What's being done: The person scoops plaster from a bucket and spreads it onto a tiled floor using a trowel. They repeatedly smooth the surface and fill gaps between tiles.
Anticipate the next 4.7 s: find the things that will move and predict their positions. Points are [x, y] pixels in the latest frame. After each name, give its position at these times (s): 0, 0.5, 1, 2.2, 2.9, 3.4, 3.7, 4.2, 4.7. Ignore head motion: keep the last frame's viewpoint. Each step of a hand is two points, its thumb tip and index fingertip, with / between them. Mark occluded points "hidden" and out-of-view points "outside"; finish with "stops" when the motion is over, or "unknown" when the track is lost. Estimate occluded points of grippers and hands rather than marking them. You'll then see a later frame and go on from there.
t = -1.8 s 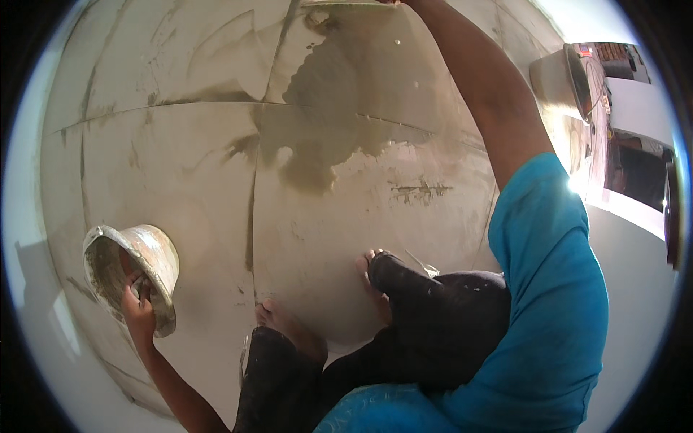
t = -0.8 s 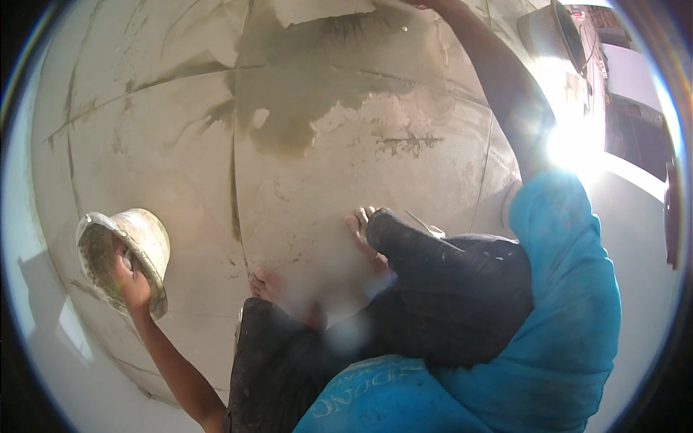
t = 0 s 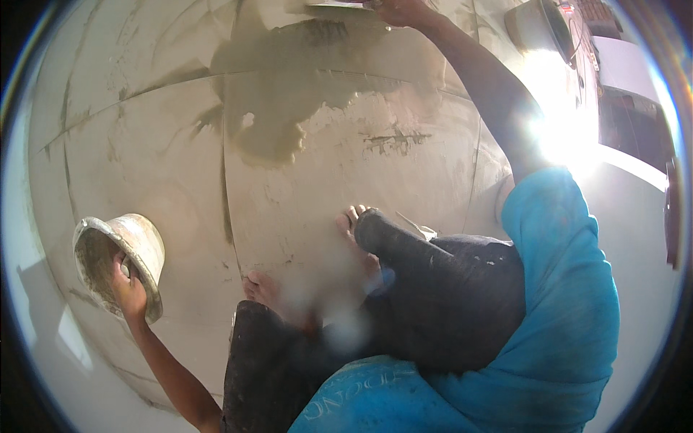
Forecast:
red plastic grout spreader: [340, 3] [342, 27] [457, 21] [427, 39] [480, 88] [447, 72] [416, 58] [324, 46] [209, 58]
left hand: [130, 267]/[122, 251] [133, 270]/[128, 261] [120, 253]/[112, 244] [126, 264]/[119, 255] [118, 248]/[111, 240] [126, 263]/[120, 257] [122, 261]/[117, 257] [120, 251]/[113, 241] [130, 266]/[128, 260]
right hand: [366, 2]/outside [371, 36]/[365, 20] [441, 1]/outside [437, 40]/[434, 23] [494, 87]/[498, 77] [456, 68]/[461, 57] [430, 57]/[430, 45] outside [243, 30]/[233, 32]

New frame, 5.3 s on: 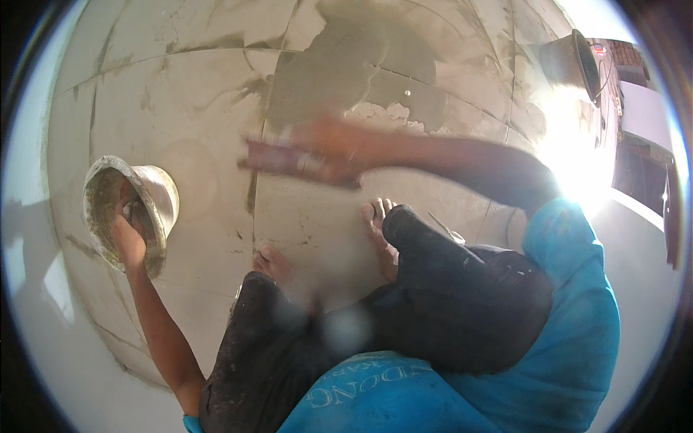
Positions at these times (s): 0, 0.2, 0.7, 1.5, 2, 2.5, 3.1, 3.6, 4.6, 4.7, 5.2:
red plastic grout spreader: [292, 162] [269, 206] [299, 96] [292, 132] [360, 85] [348, 175] [364, 127] [368, 122] [401, 144] [394, 135] [483, 85]
left hand: [130, 208]/[125, 202] [138, 198]/[134, 189] [133, 214]/[128, 211] [139, 212]/[137, 202] [135, 227]/[134, 212] [130, 208]/[124, 200] [138, 221]/[133, 206] [138, 232]/[136, 217] [130, 220]/[125, 207] [130, 220]/[124, 208] [118, 225]/[112, 219]
right hand: [294, 166]/[275, 154] [270, 201]/[274, 190] [301, 81]/[309, 70] [304, 134]/[305, 121] [377, 79]/[373, 62] [354, 206]/[334, 182] [361, 156]/[349, 133] [374, 150]/[362, 130] [425, 170]/[404, 160] [416, 160]/[395, 150] [477, 74]/[480, 63]

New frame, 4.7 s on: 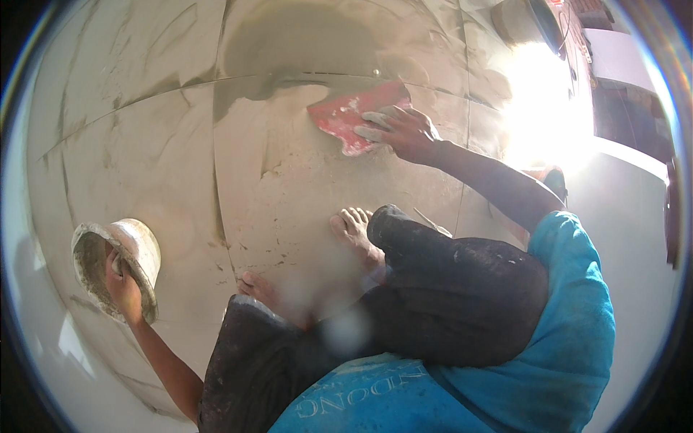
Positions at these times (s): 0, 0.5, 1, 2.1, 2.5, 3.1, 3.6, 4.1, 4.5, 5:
red plastic grout spreader: [357, 116] [436, 40] hidden hidden [199, 101] [231, 68] [260, 43] [362, 5] [310, 32] [295, 61]
left hand: [121, 261]/[115, 250] [112, 268]/[107, 264] [116, 258]/[111, 251] [111, 251]/[107, 243] [117, 272]/[115, 265] [99, 255]/[94, 250] [112, 274]/[110, 266] [102, 248]/[98, 242] [107, 267]/[105, 268] [97, 255]/[92, 254]
right hand: [387, 136]/[361, 131] [426, 31]/[427, 21] outside [180, 44]/[178, 43] [213, 64]/[213, 69] outside [290, 31]/[287, 31] outside [336, 33]/[335, 28] [344, 64]/[317, 59]

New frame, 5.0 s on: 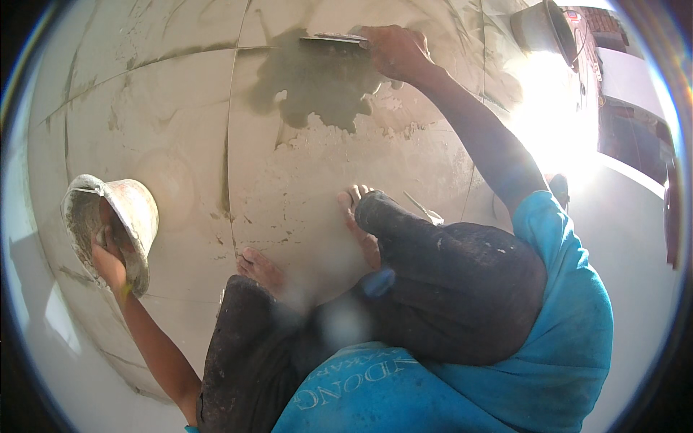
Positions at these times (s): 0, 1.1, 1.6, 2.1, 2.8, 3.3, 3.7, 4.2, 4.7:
red plastic grout spreader: [334, 40] [294, 91] [267, 132] [314, 85] [361, 105] [383, 12] [369, 19] [352, 29] [396, 27]
left hand: [105, 227]/[99, 227] [109, 222]/[103, 219] [123, 216]/[116, 203] [121, 222]/[115, 209] [121, 220]/[114, 214] [122, 224]/[116, 218] [120, 225]/[116, 217] [118, 222]/[115, 216] [114, 218]/[109, 209]
right hand: [383, 51]/[355, 41] [328, 108]/[297, 97] [247, 172]/[231, 141] [285, 105]/[292, 67] [380, 132]/[351, 109] [404, 36]/[395, 22] outside [384, 14]/[380, 13] outside

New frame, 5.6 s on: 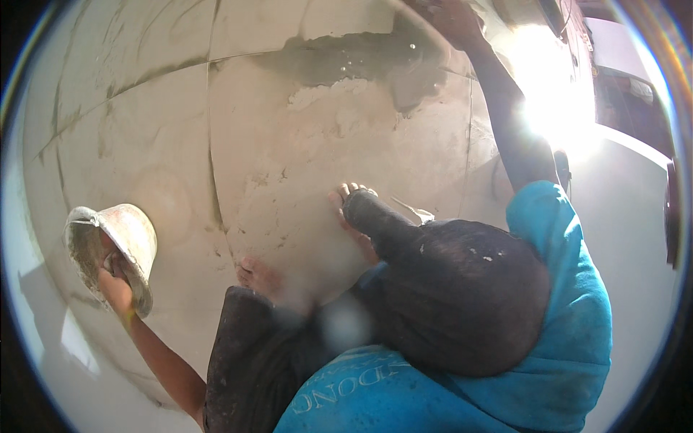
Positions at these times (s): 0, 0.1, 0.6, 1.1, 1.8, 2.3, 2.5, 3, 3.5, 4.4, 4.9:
red plastic grout spreader: [424, 11] [445, 19] [396, 23] [471, 69] [393, 12] [310, 16] [319, 33] [323, 40] [316, 62] [362, 108] [344, 169]
left hand: [112, 259]/[107, 254] [109, 253]/[105, 248] [117, 253]/[110, 245] [111, 250]/[105, 243] [118, 251]/[113, 244] [112, 245]/[106, 235] [115, 243]/[109, 234] [115, 246]/[110, 239] [110, 246]/[105, 240] [113, 248]/[106, 240] [112, 251]/[102, 244]
right hand: [417, 15]/outside [447, 15]/[448, 8] [413, 36]/[412, 17] [456, 43]/[468, 47] [398, 5]/outside [336, 12]/[330, 1] [337, 29]/[328, 28] [355, 38]/[341, 30] [369, 75]/[351, 63] [396, 125]/[371, 118] [364, 185]/[337, 173]

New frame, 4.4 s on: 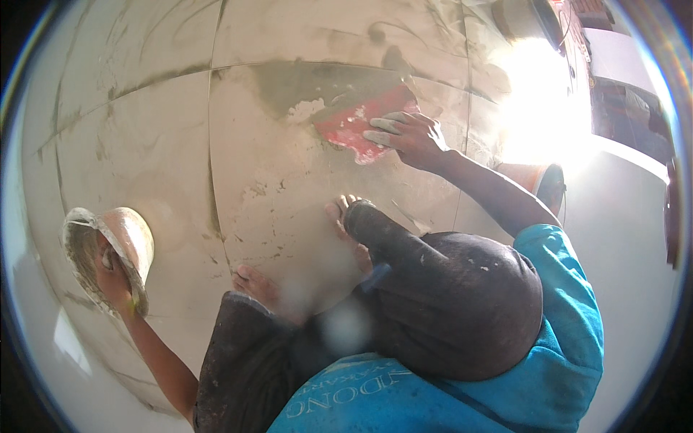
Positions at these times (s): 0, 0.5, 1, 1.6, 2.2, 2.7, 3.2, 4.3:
red plastic grout spreader: [363, 123] [343, 183] [277, 108] [189, 71] [298, 45] [307, 7] [316, 47] [359, 31]
left hand: [110, 250]/[104, 242] [109, 254]/[100, 246] [117, 253]/[109, 244] [110, 247]/[104, 237] [120, 258]/[116, 251] [112, 251]/[105, 243] [122, 264]/[117, 255] [115, 256]/[109, 248]
right hand: [396, 141]/[371, 134] [363, 200]/[336, 187] [279, 132]/[276, 111] [222, 37]/[217, 40] [331, 10]/[323, 12] outside [356, 46]/[335, 40] [379, 48]/[368, 27]

